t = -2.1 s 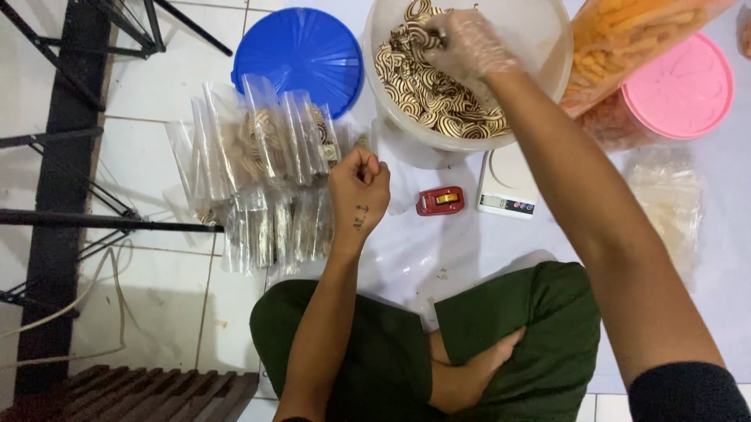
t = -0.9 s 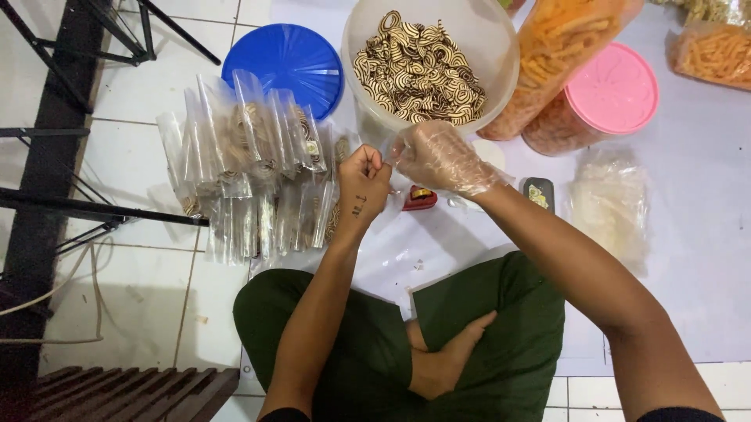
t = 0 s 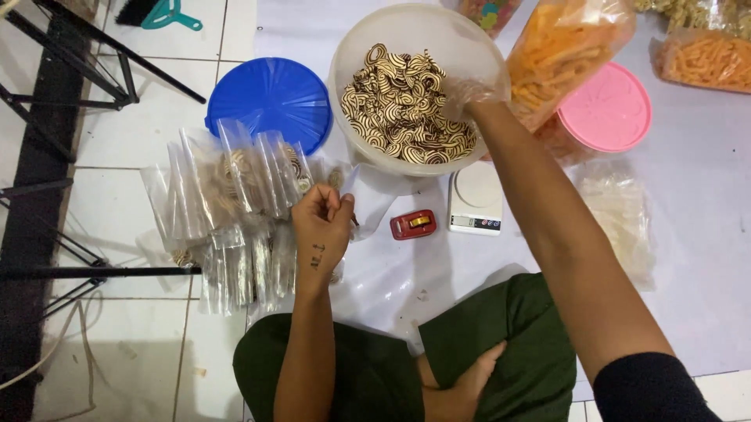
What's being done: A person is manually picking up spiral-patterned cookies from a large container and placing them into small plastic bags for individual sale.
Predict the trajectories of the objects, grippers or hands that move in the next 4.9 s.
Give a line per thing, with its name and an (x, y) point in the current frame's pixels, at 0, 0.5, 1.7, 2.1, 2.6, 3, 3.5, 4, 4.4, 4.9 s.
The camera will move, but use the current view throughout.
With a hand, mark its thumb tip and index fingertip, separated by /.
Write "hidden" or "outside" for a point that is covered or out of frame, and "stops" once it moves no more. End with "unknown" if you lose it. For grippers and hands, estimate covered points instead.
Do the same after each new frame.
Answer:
clear plastic bag: (368, 205) (361, 197) (375, 222) (366, 215) (362, 205) (364, 206) (360, 208) (378, 236) (390, 251) (407, 234)
spiral cookie: hidden (431, 110) (400, 192) hidden hidden hidden hidden hidden hidden hidden
left hand: (350, 199)/(341, 212) (345, 191)/(333, 204) (369, 208)/(357, 218) (358, 204)/(345, 215) (350, 203)/(338, 215) (350, 204)/(338, 215) (349, 201)/(336, 213) (368, 215)/(356, 226) (382, 252)/(366, 249) (353, 230)/(368, 193)
right hand: (463, 96)/(439, 81) (431, 109)/(434, 114) (395, 201)/(399, 198) (434, 93)/(424, 91) (396, 91)/(401, 80) (411, 92)/(419, 93) (421, 74)/(426, 76) (388, 218)/(384, 200) (390, 210)/(379, 185) (407, 188)/(394, 184)

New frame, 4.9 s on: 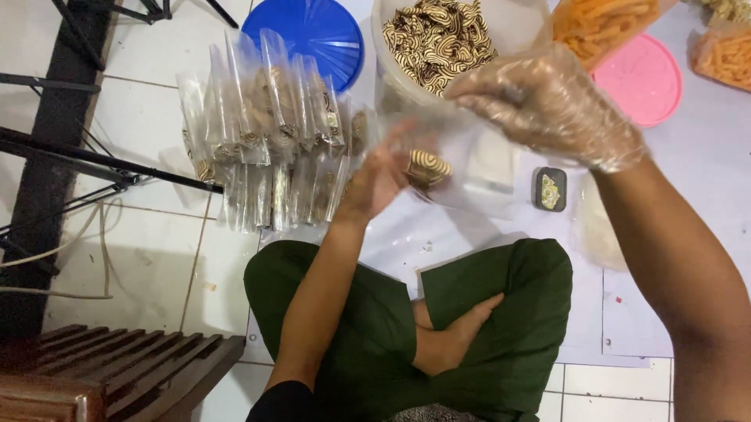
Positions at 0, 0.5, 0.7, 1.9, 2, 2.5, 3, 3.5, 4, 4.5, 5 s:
clear plastic bag: (446, 162) (447, 161) (439, 157) (373, 143) (374, 143) (375, 149) (404, 172) (427, 201) (523, 276) (559, 248) (495, 162)
spiral cookie: hidden hidden hidden hidden outside (437, 111) (408, 151) (415, 203) (520, 292) hidden hidden
left hand: (388, 160)/(405, 130) (407, 158)/(435, 151) (390, 144)/(412, 143) (308, 132)/(343, 138) (306, 129)/(341, 135) (309, 141)/(347, 141) (337, 167)/(375, 167) (361, 210)/(403, 190) (479, 274)/(497, 258) (430, 263)/(438, 243) (384, 244)/(389, 244)
right hand: (466, 101)/(454, 96) (480, 109)/(473, 98) (476, 104)/(467, 91) outside (479, 6)/outside (464, 106)/(473, 105) (428, 139)/(431, 134) (524, 250)/(522, 197) (630, 364)/(636, 354) (614, 229)/(614, 223) (531, 185)/(526, 185)

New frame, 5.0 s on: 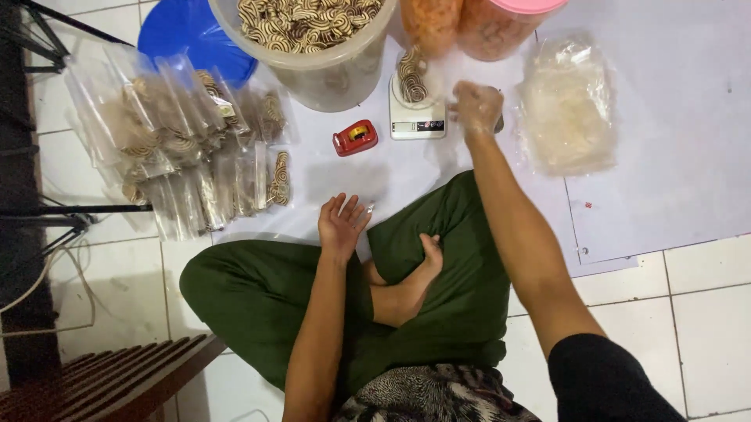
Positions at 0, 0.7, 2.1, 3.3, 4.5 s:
clear plastic bag: (420, 80) (422, 89) (337, 161) (318, 155) (429, 124)
left hand: (332, 196)/(342, 196) (336, 197)/(342, 198) (326, 158)/(336, 164) (282, 157)/(309, 154) (361, 162)/(382, 156)
right hand: (459, 90)/(455, 92) (450, 127)/(453, 126) (328, 187)/(309, 166) (301, 32)/(298, 29) (463, 92)/(461, 86)

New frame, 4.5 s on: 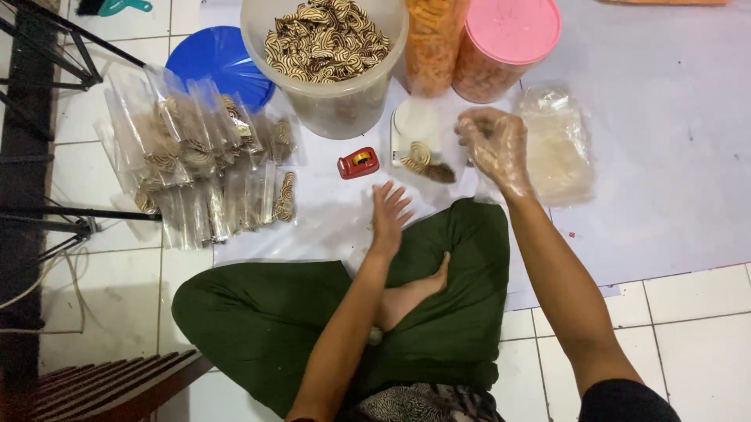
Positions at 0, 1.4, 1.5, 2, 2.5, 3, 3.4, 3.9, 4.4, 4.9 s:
clear plastic bag: (434, 150) (421, 120) (421, 120) (421, 120) (437, 121) (486, 165) (476, 170) (421, 196) (408, 196) (382, 201)
left hand: (371, 184)/(390, 182) (357, 216)/(366, 217) (358, 215)/(366, 217) (357, 215)/(366, 217) (363, 214)/(373, 218) (454, 243)/(449, 213) (427, 221)/(407, 192) (380, 189)/(404, 189) (364, 181)/(393, 184) (334, 193)/(366, 202)
right hand: (464, 122)/(463, 117) (445, 152)/(442, 166) (447, 152)/(443, 166) (447, 150)/(443, 165) (460, 130)/(458, 132) (529, 133)/(535, 127) (511, 164)/(520, 168) (446, 195)/(457, 183) (433, 179)/(443, 178) (418, 197)/(415, 181)

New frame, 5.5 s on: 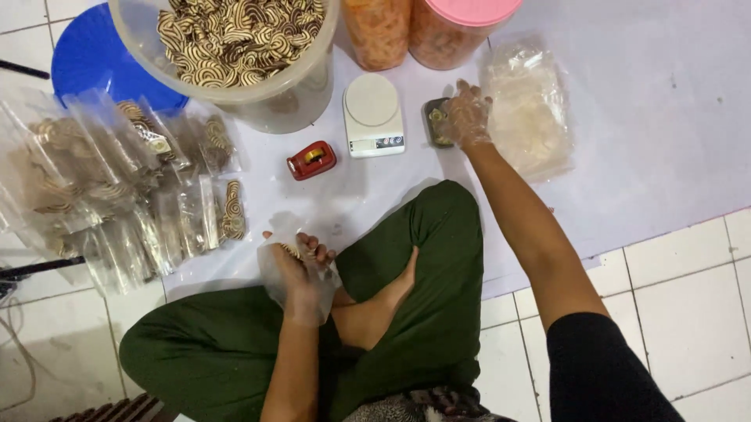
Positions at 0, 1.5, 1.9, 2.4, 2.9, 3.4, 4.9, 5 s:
clear plastic bag: (298, 263) (354, 215) (321, 228) (317, 236) (327, 230) (328, 229) (334, 239) (333, 246)
small yellow-white sachet: hidden (346, 283) (318, 276) (328, 274) (337, 271) (346, 269) hidden hidden
left hand: (269, 230)/(303, 241) (271, 229)/(311, 204) (301, 240)/(308, 209) (299, 245)/(306, 215) (265, 259)/(284, 235) (275, 262)/(294, 242) (277, 260)/(280, 245) (292, 259)/(280, 243)
right hand: (440, 123)/(445, 111) (365, 280)/(344, 277) (330, 268)/(324, 254) (307, 284)/(302, 268) (354, 240)/(340, 210) (367, 225)/(350, 227) (360, 227)/(361, 234) (356, 229)/(360, 235)

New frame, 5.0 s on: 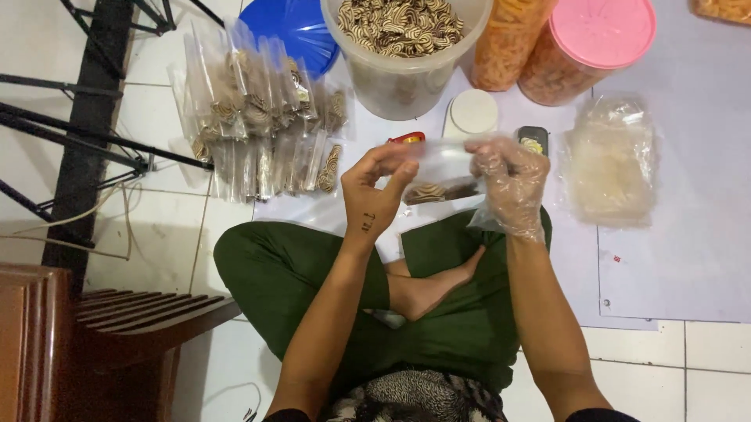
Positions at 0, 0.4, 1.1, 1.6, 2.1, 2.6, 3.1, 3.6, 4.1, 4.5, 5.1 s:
clear plastic bag: (441, 171) (436, 173) (428, 172) (428, 170) (423, 176) (422, 173) (416, 170) (418, 162) (417, 164) (417, 164) (410, 172)
left hand: (416, 161)/(408, 149) (414, 161)/(416, 154) (393, 157)/(400, 142) (374, 167)/(395, 172) (383, 161)/(388, 151) (374, 159)/(390, 162) (371, 153)/(383, 147) (374, 160)/(387, 152) (369, 150)/(378, 149) (377, 159)/(384, 153) (366, 153)/(378, 149)
right hand: (481, 144)/(471, 163) (472, 153)/(458, 153) (464, 153)/(463, 144) (492, 145)/(477, 155) (463, 154)/(465, 143) (471, 147)/(464, 146) (454, 148)/(457, 141) (468, 146)/(464, 138) (464, 142)/(468, 136) (462, 148)/(465, 140) (461, 151)/(459, 148)

